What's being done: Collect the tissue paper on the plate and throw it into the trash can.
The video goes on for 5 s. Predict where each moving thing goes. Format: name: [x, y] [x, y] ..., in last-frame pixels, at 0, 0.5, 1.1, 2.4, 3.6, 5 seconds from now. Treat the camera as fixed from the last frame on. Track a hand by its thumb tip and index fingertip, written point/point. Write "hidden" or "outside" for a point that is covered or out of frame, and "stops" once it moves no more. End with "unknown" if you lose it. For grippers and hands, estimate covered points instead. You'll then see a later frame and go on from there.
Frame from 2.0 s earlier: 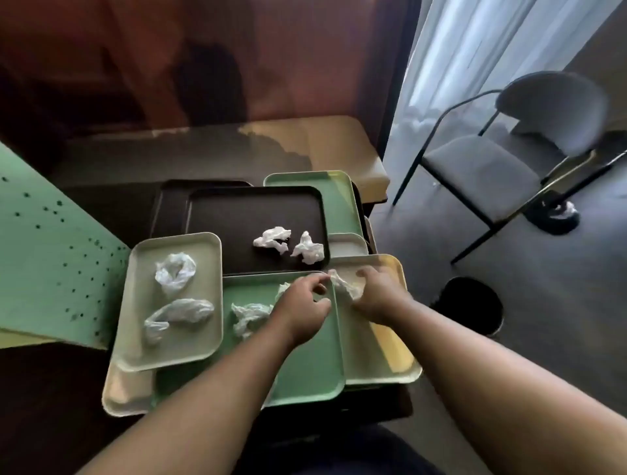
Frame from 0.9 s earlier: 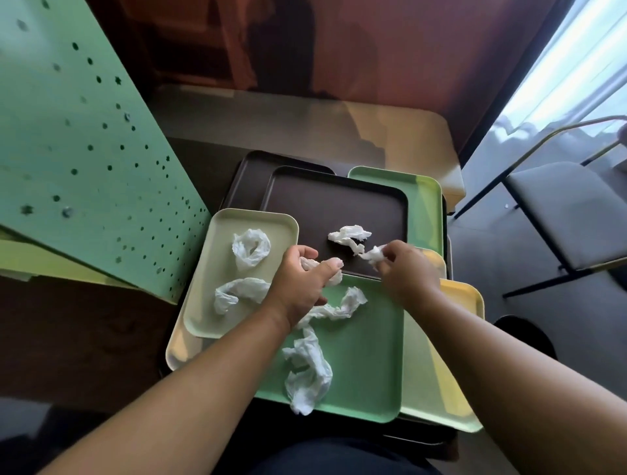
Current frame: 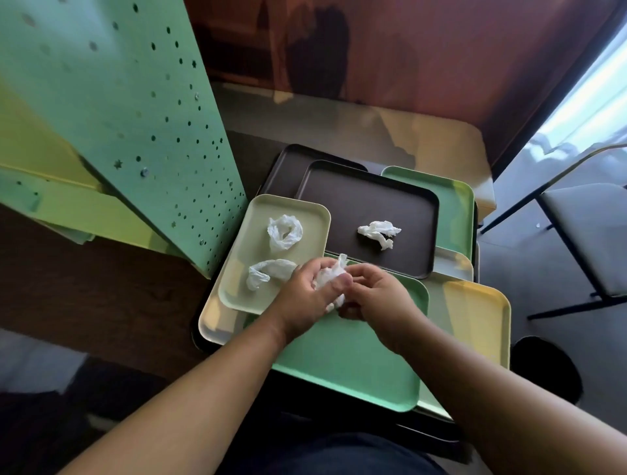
large crumpled white tissue: [332, 278] [323, 262] hidden hidden hidden hidden
twisted white tissue: [350, 298] [338, 303] [329, 239] hidden hidden hidden
ring-shaped white tissue: [285, 232] [285, 232] [285, 232] [247, 242] hidden hidden
long curved white tissue: [269, 271] [269, 271] [269, 271] [273, 285] hidden hidden
left hand: [349, 275]/[344, 267] [335, 267]/[332, 265] [321, 243]/[334, 230] [243, 247]/[248, 229] outside outside
right hand: [338, 288]/[336, 281] [349, 298]/[343, 297] [377, 247]/[375, 233] [290, 275]/[284, 272] outside outside

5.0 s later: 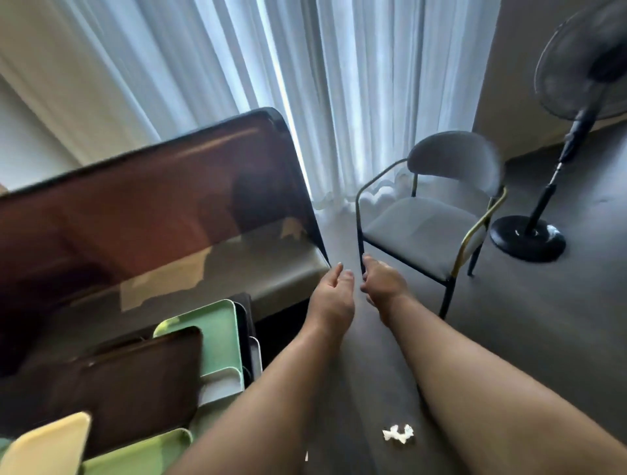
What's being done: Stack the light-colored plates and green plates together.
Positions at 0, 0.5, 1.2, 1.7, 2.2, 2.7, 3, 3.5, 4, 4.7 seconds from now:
small beige tray: [44, 451] [44, 451] [44, 451] [44, 451] [44, 451] outside outside [212, 409] [187, 407] outside
small beige tray: outside outside outside outside outside outside outside [243, 453] [128, 450] hidden
left hand: [351, 269]/[342, 264] outside outside [56, 428]/[67, 397] outside outside outside [203, 461]/[202, 439] [198, 454]/[194, 420] [39, 463]/outside
right hand: [363, 254]/[353, 264] [55, 64]/[65, 90] outside [90, 386]/[103, 373] outside [200, 442]/[221, 408] [250, 428]/[277, 399] [273, 371]/[274, 395] [201, 353]/[187, 381] outside/[72, 471]

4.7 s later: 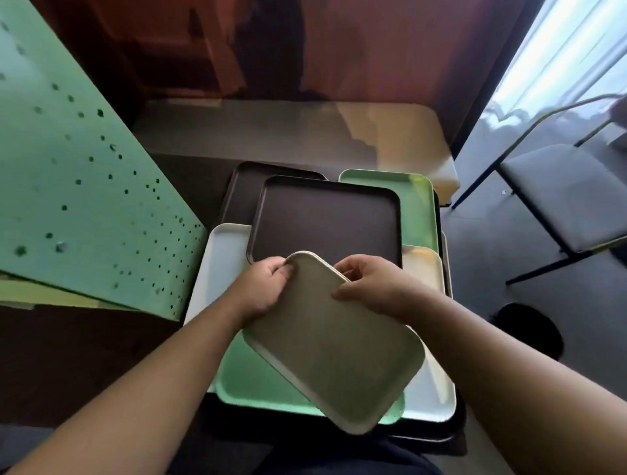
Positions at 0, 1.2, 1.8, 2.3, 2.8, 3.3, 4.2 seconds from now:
small beige tray: [333, 343] [321, 255] [334, 230] [380, 228] [353, 234] [335, 287] [358, 280]
green tray: [269, 377] [312, 253] [327, 230] [365, 234] [353, 231] [342, 290] [378, 279]
dark brown tray: [328, 223] [328, 223] [328, 223] [340, 285] hidden hidden hidden
white tray: [423, 343] [423, 343] [423, 343] [423, 343] [423, 343] [423, 343] [446, 238]
left hand: [294, 262]/[296, 277] [252, 239]/[254, 221] [276, 226]/[254, 209] [291, 214]/[300, 214] [314, 230]/[305, 215] [299, 262]/[301, 258] [333, 250]/[332, 245]
right hand: [335, 297]/[329, 282] [387, 240]/[394, 258] [390, 242]/[405, 227] [428, 267]/[432, 271] [455, 310]/[457, 316] [458, 320]/[452, 321] [449, 279]/[439, 284]

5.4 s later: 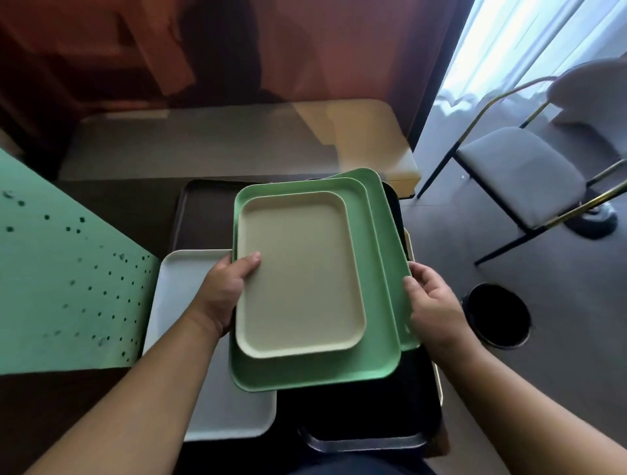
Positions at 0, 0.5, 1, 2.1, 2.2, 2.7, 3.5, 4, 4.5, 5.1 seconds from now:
small beige tray: [299, 274] [267, 291] [234, 309] [272, 332] [268, 324] [282, 293] [292, 276] [297, 260] [358, 273] [388, 311]
green tray: [313, 284] [279, 296] [231, 309] [255, 335] [251, 325] [263, 297] [274, 280] [279, 262] [339, 270] [385, 275]
green tray: [380, 250] [277, 419] [207, 463] outside [226, 472] [241, 430] [245, 387] [252, 394] [329, 325] [411, 252]
white tray: [201, 343] [201, 343] [201, 343] [168, 346] [168, 339] [188, 325] hidden hidden hidden [386, 228]
dark brown tray: [206, 215] [206, 215] [206, 215] [206, 215] [206, 215] [206, 215] [205, 247] [193, 236] [278, 228] [382, 217]
left hand: [259, 258]/[267, 255] [226, 281]/[206, 242] [181, 303]/[150, 247] [143, 330]/[149, 324] [147, 326]/[153, 319] [201, 288]/[217, 275] [173, 292]/[168, 280] [164, 281]/[169, 265] [298, 273]/[293, 261] [338, 320]/[317, 279]
right hand: [405, 278]/[396, 268] [329, 280]/[328, 293] [282, 324]/[281, 300] [300, 344]/[300, 324] [298, 333]/[299, 314] [318, 310]/[308, 302] [324, 298]/[307, 284] [330, 290]/[318, 268] [403, 302]/[399, 237] [427, 317]/[429, 285]

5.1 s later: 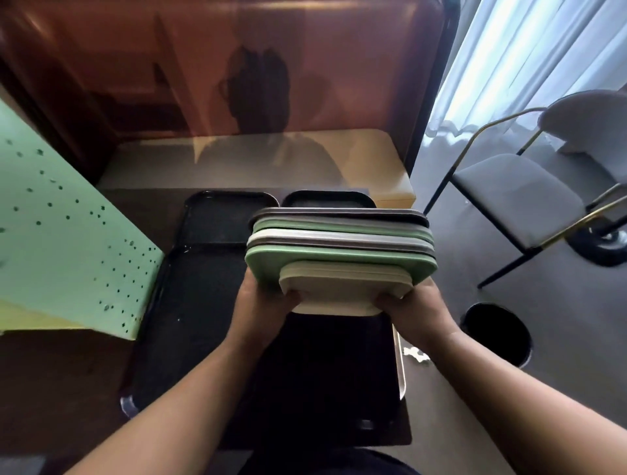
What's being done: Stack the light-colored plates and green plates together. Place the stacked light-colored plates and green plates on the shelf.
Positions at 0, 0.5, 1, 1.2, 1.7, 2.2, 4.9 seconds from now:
small beige tray: [343, 291] [340, 298] [341, 287] [345, 251] outside hidden outside
small beige tray: [345, 267] [340, 279] hidden hidden hidden hidden outside
green tray: [341, 261] [334, 268] [335, 250] [337, 220] outside hidden outside
dark brown tray: [341, 248] [333, 253] [334, 227] [325, 207] [239, 10] hidden outside
white tray: [341, 239] [334, 245] [335, 220] [325, 199] [270, 70] hidden outside
green tray: [341, 226] [335, 232] [336, 211] [327, 194] [273, 91] outside outside
white tray: [341, 220] [335, 223] [336, 205] [327, 190] [274, 104] outside outside
dark brown tray: [341, 213] [337, 215] [338, 200] [328, 188] [268, 112] hidden outside
left hand: [299, 297]/[283, 261] [295, 296]/[277, 260] [298, 285]/[275, 244] [300, 231]/[272, 203] outside unknown
right hand: [379, 299]/[380, 271] [379, 297]/[379, 259] [382, 290]/[382, 250] [385, 254]/[383, 212] outside unknown

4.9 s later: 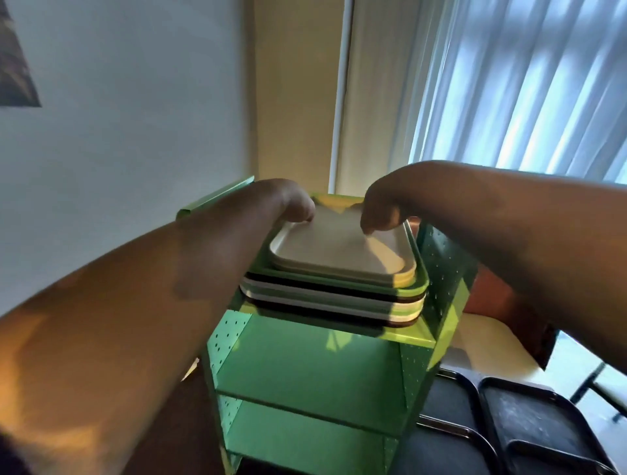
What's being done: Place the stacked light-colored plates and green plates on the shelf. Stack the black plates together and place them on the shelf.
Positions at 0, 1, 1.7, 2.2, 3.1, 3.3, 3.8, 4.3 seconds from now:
small beige tray: [342, 242] [365, 236] hidden hidden hidden hidden hidden hidden
green tray: [336, 257] [357, 280] hidden hidden hidden hidden hidden hidden
dark brown tray: [333, 292] [356, 289] hidden hidden hidden hidden hidden hidden
dark brown tray: [331, 320] [357, 316] hidden hidden hidden hidden hidden hidden
black tray: [558, 462] [558, 462] outside outside outside [530, 463] outside outside
black tray: [534, 416] [534, 416] [534, 416] [534, 416] outside [534, 467] outside outside
left hand: [309, 216]/[295, 221] outside outside outside outside/[496, 462] [492, 464]/[458, 443] outside outside
right hand: [375, 223]/[380, 224] outside outside outside outside/[624, 474] [600, 464]/[584, 470] outside outside

